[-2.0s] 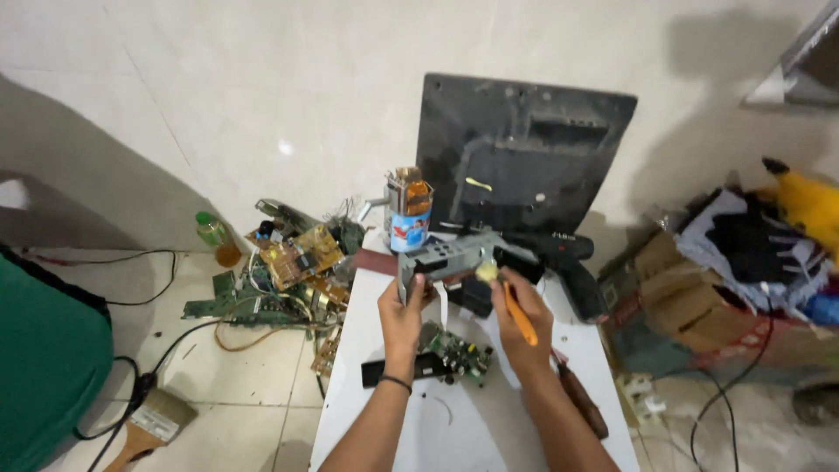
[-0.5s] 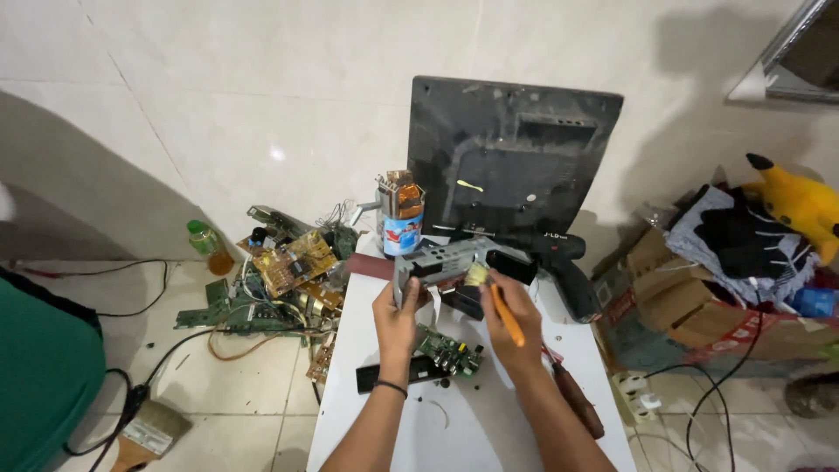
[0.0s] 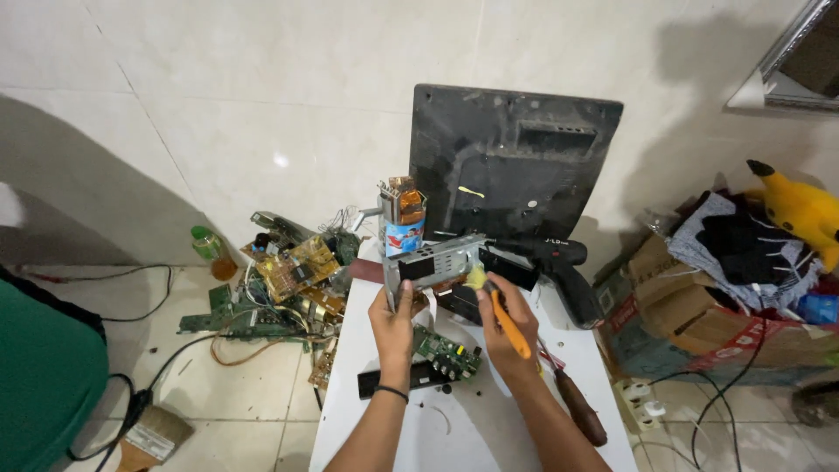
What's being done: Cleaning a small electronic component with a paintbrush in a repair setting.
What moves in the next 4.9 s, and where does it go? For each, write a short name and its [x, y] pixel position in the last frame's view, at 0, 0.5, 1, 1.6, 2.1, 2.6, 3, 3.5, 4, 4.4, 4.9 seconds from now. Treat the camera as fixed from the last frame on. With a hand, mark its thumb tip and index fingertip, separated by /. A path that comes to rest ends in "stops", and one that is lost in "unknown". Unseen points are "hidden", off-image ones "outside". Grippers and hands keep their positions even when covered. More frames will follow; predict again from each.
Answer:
orange-handled paintbrush: [498, 312] [501, 323] [499, 317] [501, 318] [524, 307] [516, 291] [528, 294] [527, 299] [516, 293] [513, 291] [504, 292]
perforated silver metal chassis: [437, 264] [439, 269] [441, 268] [439, 271] [439, 277] [448, 280] [468, 265] [471, 269] [467, 268] [461, 277] [464, 278]
small green circuit board: [444, 354] [444, 354] [444, 354] [444, 354] [444, 354] [444, 354] [444, 354] [447, 337] [430, 314] [416, 313] [422, 310]
left hand: [405, 284]/[413, 288] [403, 283]/[406, 278] [405, 281]/[406, 273] [405, 284]/[406, 277] [404, 284]/[403, 277] [405, 278]/[396, 278] [421, 293]/[418, 285] [423, 300]/[412, 276] [414, 283]/[401, 290] [387, 278]/[392, 280] [413, 286]/[406, 273]
right hand: [482, 294]/[489, 278] [481, 305]/[469, 303] [479, 302]/[462, 311] [483, 304]/[466, 310] [514, 288]/[491, 297] [493, 282]/[495, 308] [509, 278]/[508, 301] [510, 281]/[507, 301] [502, 283]/[502, 296] [497, 285]/[500, 287] [469, 302]/[504, 277]

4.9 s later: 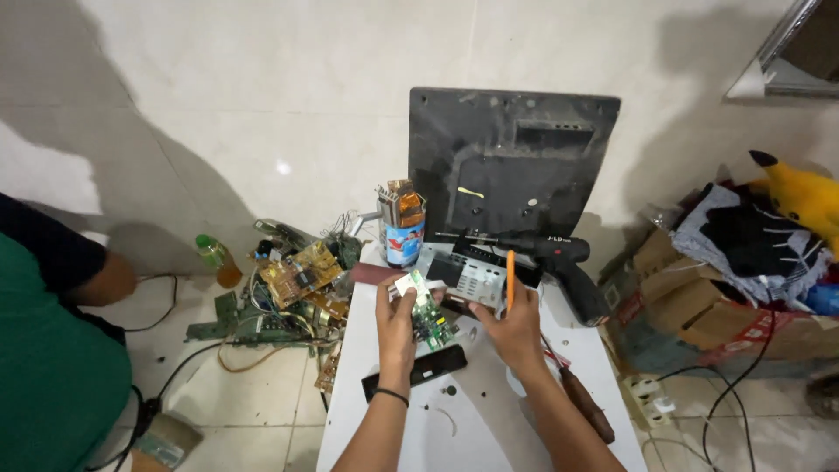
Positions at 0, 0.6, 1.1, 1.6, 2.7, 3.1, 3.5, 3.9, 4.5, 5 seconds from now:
orange-handled paintbrush: [509, 292] [494, 306] [488, 317] [474, 327] [491, 314] [490, 316] [490, 318] [479, 328] [474, 334] [471, 338]
left hand: [417, 287]/[410, 274] [421, 284]/[419, 278] [421, 284]/[413, 266] [427, 291]/[428, 283] [418, 281]/[415, 275] [419, 283]/[416, 273] [417, 284]/[414, 275] [414, 283]/[411, 275] [421, 289]/[426, 286] [420, 291]/[426, 286]
right hand: [473, 302]/[509, 277] [476, 302]/[475, 279] [468, 312]/[455, 306] [456, 329]/[448, 323] [473, 307]/[469, 291] [469, 316]/[460, 310] [468, 309]/[459, 293] [456, 323]/[452, 321] [457, 341]/[450, 339] [451, 341]/[445, 340]

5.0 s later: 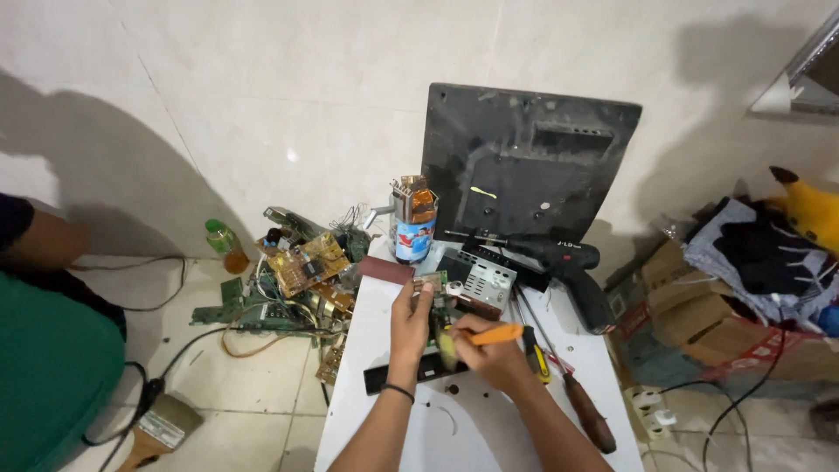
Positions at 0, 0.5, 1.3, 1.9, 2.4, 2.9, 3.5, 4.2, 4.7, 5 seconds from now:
orange-handled paintbrush: [478, 338] [475, 342] [503, 325] [513, 323] [508, 323] [514, 319] [515, 319] [519, 318] [550, 309] [555, 314]
small green circuit board: [435, 309] [435, 308] [435, 302] [433, 296] stops
left hand: [428, 289]/[434, 284] [431, 289]/[437, 282] [423, 286]/[412, 276] [443, 297]/[420, 270] [454, 297]/[423, 269] [451, 292]/[423, 267] [451, 290]/[426, 266] [464, 293]/[428, 268] [464, 294]/[430, 267] [454, 296]/[427, 268]
right hand: [458, 340]/[452, 339] [456, 341]/[453, 336] [479, 304]/[473, 299] [496, 300]/[484, 290] [491, 303]/[477, 293] [500, 297]/[486, 286] [499, 298]/[485, 288] [507, 296]/[492, 285] [540, 286]/[521, 277] [552, 288]/[525, 279]

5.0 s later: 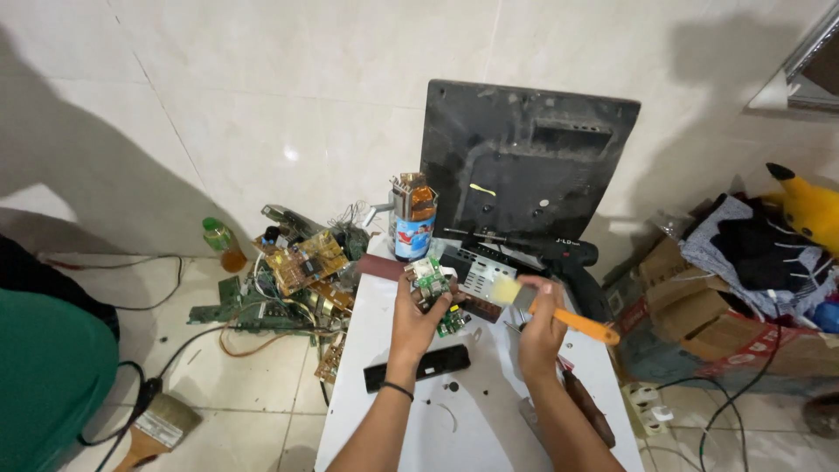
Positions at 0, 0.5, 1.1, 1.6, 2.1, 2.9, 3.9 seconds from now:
orange-handled paintbrush: [553, 312] [500, 313] [541, 297] [524, 303] [510, 312] [542, 304] [546, 296]
left hand: [452, 294]/[425, 268] [461, 293]/[430, 269] [453, 287]/[429, 268] [440, 279]/[422, 269] [448, 288]/[425, 266] [449, 290]/[423, 271] [430, 277]/[419, 269]
right hand: [550, 286]/[523, 278] [467, 312]/[473, 298] [511, 286]/[524, 281] [509, 288]/[494, 284] [492, 301]/[487, 299] [534, 284]/[525, 282] [525, 288]/[549, 260]

